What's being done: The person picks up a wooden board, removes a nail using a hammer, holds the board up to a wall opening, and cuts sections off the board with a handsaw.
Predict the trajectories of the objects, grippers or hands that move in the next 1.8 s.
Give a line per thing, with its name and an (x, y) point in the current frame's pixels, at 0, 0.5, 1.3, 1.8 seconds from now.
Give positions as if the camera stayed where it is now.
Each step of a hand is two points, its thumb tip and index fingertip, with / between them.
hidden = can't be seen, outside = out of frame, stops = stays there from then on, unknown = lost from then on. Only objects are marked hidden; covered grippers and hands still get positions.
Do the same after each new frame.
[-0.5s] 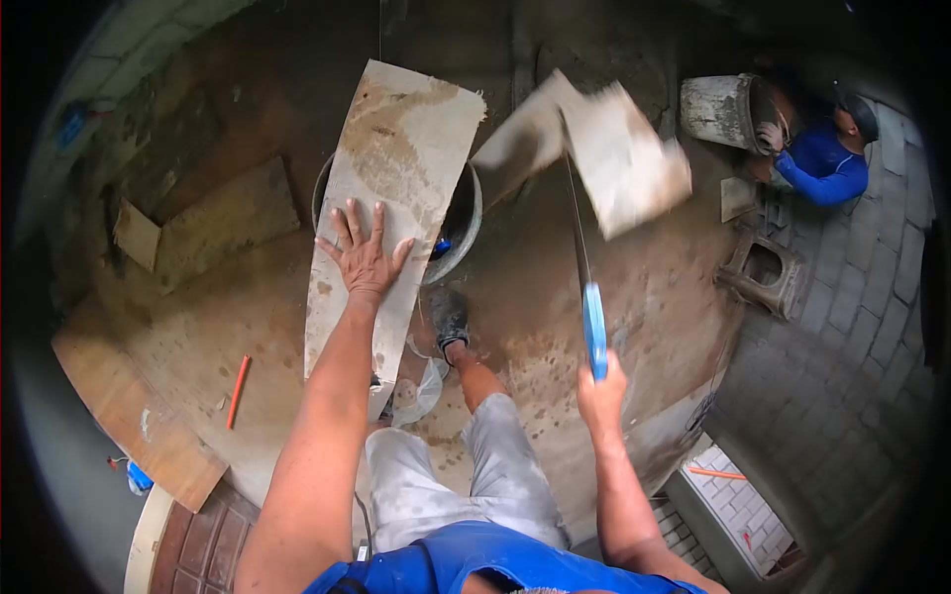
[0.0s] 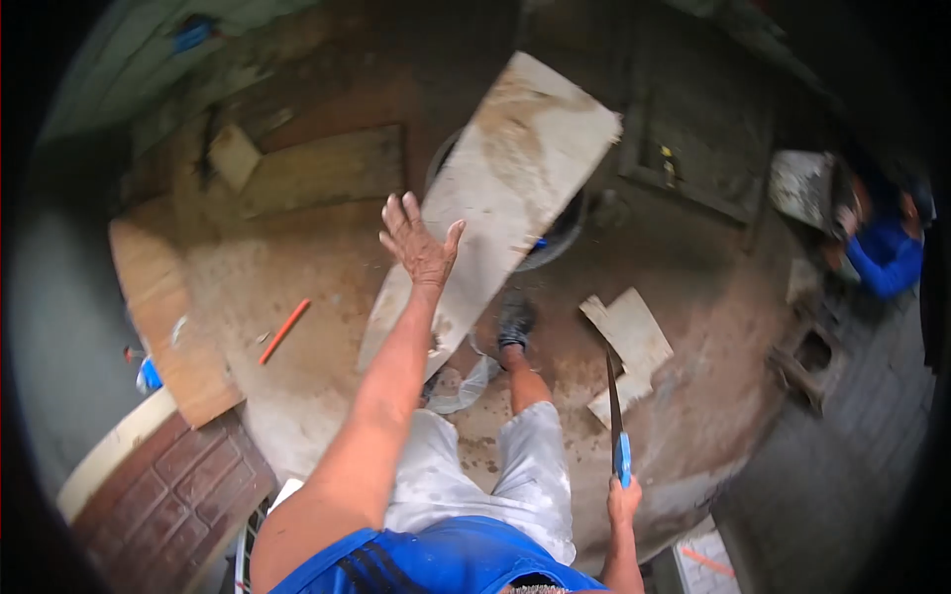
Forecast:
long stained plywood board: (487, 212) (520, 261) (245, 129) (287, 154)
handsaw with blue handle: (618, 426) (621, 440) (618, 451) (601, 499)
left hand: (464, 224)/(419, 197) (445, 301)/(437, 295) (211, 218)/(200, 198) (458, 368)/(465, 336)
right hand: (616, 475)/(617, 478) (625, 479)/(627, 479) (621, 477)/(622, 483) (597, 525)/(596, 529)

